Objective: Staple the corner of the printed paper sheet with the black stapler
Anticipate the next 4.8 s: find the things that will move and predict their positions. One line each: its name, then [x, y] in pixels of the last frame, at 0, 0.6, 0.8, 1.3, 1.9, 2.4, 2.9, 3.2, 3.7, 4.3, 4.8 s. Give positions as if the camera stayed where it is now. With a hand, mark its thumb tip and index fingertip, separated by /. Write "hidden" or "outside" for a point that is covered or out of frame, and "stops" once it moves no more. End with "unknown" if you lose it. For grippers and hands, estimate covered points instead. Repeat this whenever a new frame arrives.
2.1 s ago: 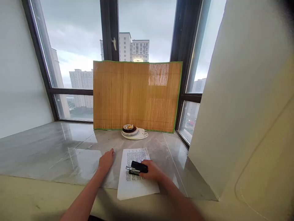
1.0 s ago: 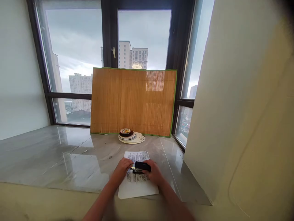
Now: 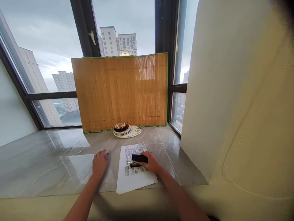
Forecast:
small strip of staples: [107, 154] [114, 151] [124, 152] [131, 159] hidden hidden hidden hidden hidden hidden hidden
left hand: [105, 155]/[106, 151] [114, 151]/[116, 151] [125, 154]/[126, 154] [131, 160]/[132, 160] [131, 161]/[131, 160] [132, 161]/[133, 161] [130, 161]/[131, 160] [130, 164]/[131, 153] [127, 159]/[130, 158] [117, 159]/[120, 157] [121, 153]/[118, 148]

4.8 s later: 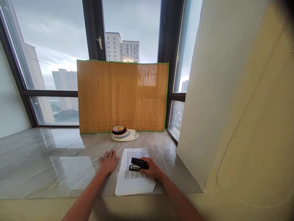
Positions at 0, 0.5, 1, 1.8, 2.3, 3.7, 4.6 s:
black stapler: [139, 165] [139, 164] [140, 163] [140, 163] [138, 164] [134, 160] [140, 164]
left hand: [118, 157]/[115, 151] [127, 171]/[129, 162] [128, 173]/[127, 161] [128, 176]/[127, 162] [118, 154]/[120, 152] [134, 168]/[133, 162] [137, 168]/[127, 174]
right hand: [142, 172]/[140, 160] [141, 170]/[141, 162] [153, 156]/[150, 163] [148, 156]/[150, 164] [140, 168]/[139, 162] [134, 172]/[131, 166] [158, 149]/[158, 150]

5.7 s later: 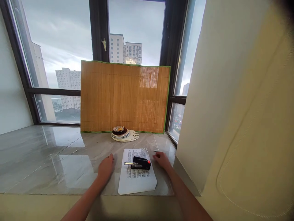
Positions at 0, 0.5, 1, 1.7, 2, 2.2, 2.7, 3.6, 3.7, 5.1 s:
black stapler: [141, 163] [141, 164] [139, 164] [139, 164] [139, 164] [140, 162] [141, 163] [136, 172] [137, 171] [155, 154]
small strip of staples: [113, 155] [124, 162] [126, 162] hidden hidden hidden hidden hidden hidden hidden
left hand: [112, 160]/[113, 161] [123, 161]/[125, 164] [124, 162]/[126, 162] [125, 164]/[128, 165] [127, 165]/[129, 165] [128, 165]/[129, 166] [128, 166]/[131, 166] [127, 173]/[130, 169] [127, 173]/[131, 169] [142, 168]/[146, 160]
right hand: [155, 154]/[158, 159] [143, 163]/[142, 158] [142, 167]/[141, 162] [142, 168]/[140, 162] [142, 167]/[140, 161] [143, 166]/[142, 159] [143, 166]/[142, 159] [140, 174]/[139, 167] [140, 173]/[139, 167] [151, 154]/[150, 152]

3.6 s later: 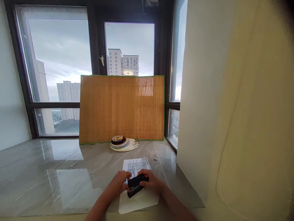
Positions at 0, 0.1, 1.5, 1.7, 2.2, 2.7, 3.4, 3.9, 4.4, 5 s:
black stapler: [137, 184] [137, 182] [153, 159] [150, 159] [145, 160] [144, 160] [151, 156] [132, 167] [147, 172] [138, 168]
left hand: [127, 185]/[130, 180] [127, 184]/[130, 180] [142, 178]/[146, 169] [143, 180]/[149, 168] [143, 181]/[148, 171] [143, 180]/[148, 171] [143, 182]/[148, 171] [125, 149]/[127, 154] [125, 149]/[127, 154] [118, 147]/[118, 151]
right hand: [140, 185]/[139, 177] [140, 184]/[138, 177] [151, 162]/[150, 160] [150, 163]/[148, 161] [147, 165]/[143, 163] [147, 165]/[143, 164] [155, 163]/[157, 161] [134, 176]/[135, 173] [150, 172]/[153, 174] [134, 161]/[136, 156]

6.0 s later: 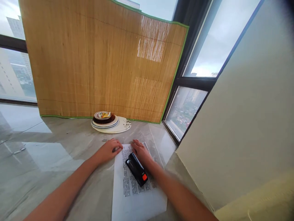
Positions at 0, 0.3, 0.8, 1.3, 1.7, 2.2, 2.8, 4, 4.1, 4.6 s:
black stapler: [136, 169] [138, 167] [133, 157] [134, 159] [132, 158] [130, 148] [132, 161] [133, 162] [133, 162] [130, 158]
small strip of staples: [152, 146] [152, 146] [152, 146] [152, 146] hidden hidden hidden [104, 141] [106, 140] [113, 135]
left hand: [121, 148]/[122, 149] [121, 150]/[125, 148] [121, 149]/[127, 148] [120, 147]/[125, 148] [117, 144]/[122, 144] [118, 139]/[124, 140] [122, 141]/[123, 136] [104, 141]/[107, 141] [107, 140]/[108, 141] [118, 137]/[116, 133]
right hand: [134, 148]/[130, 145] [135, 177]/[136, 160] [137, 160]/[131, 154] [143, 160]/[139, 155] [132, 163]/[129, 158] [136, 150]/[128, 149] [132, 166]/[131, 158] [152, 139]/[150, 139] [151, 137]/[150, 137] [132, 160]/[129, 150]

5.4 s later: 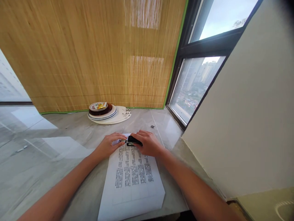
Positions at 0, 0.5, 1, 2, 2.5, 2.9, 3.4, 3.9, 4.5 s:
black stapler: [135, 141] [137, 140] [130, 149] [153, 136] [149, 142] [146, 143] [146, 143] [146, 143] [145, 146]
left hand: [125, 143]/[128, 140] [122, 143]/[126, 142] [125, 146]/[124, 143] [128, 155]/[139, 148] [129, 161]/[143, 155] stops
right hand: [135, 143]/[131, 138] [137, 143]/[133, 136] [129, 152]/[123, 144] [150, 139]/[147, 134] [139, 137]/[142, 142] [139, 135]/[143, 143] [139, 135]/[144, 143] [139, 135]/[144, 143] [137, 139]/[141, 144]

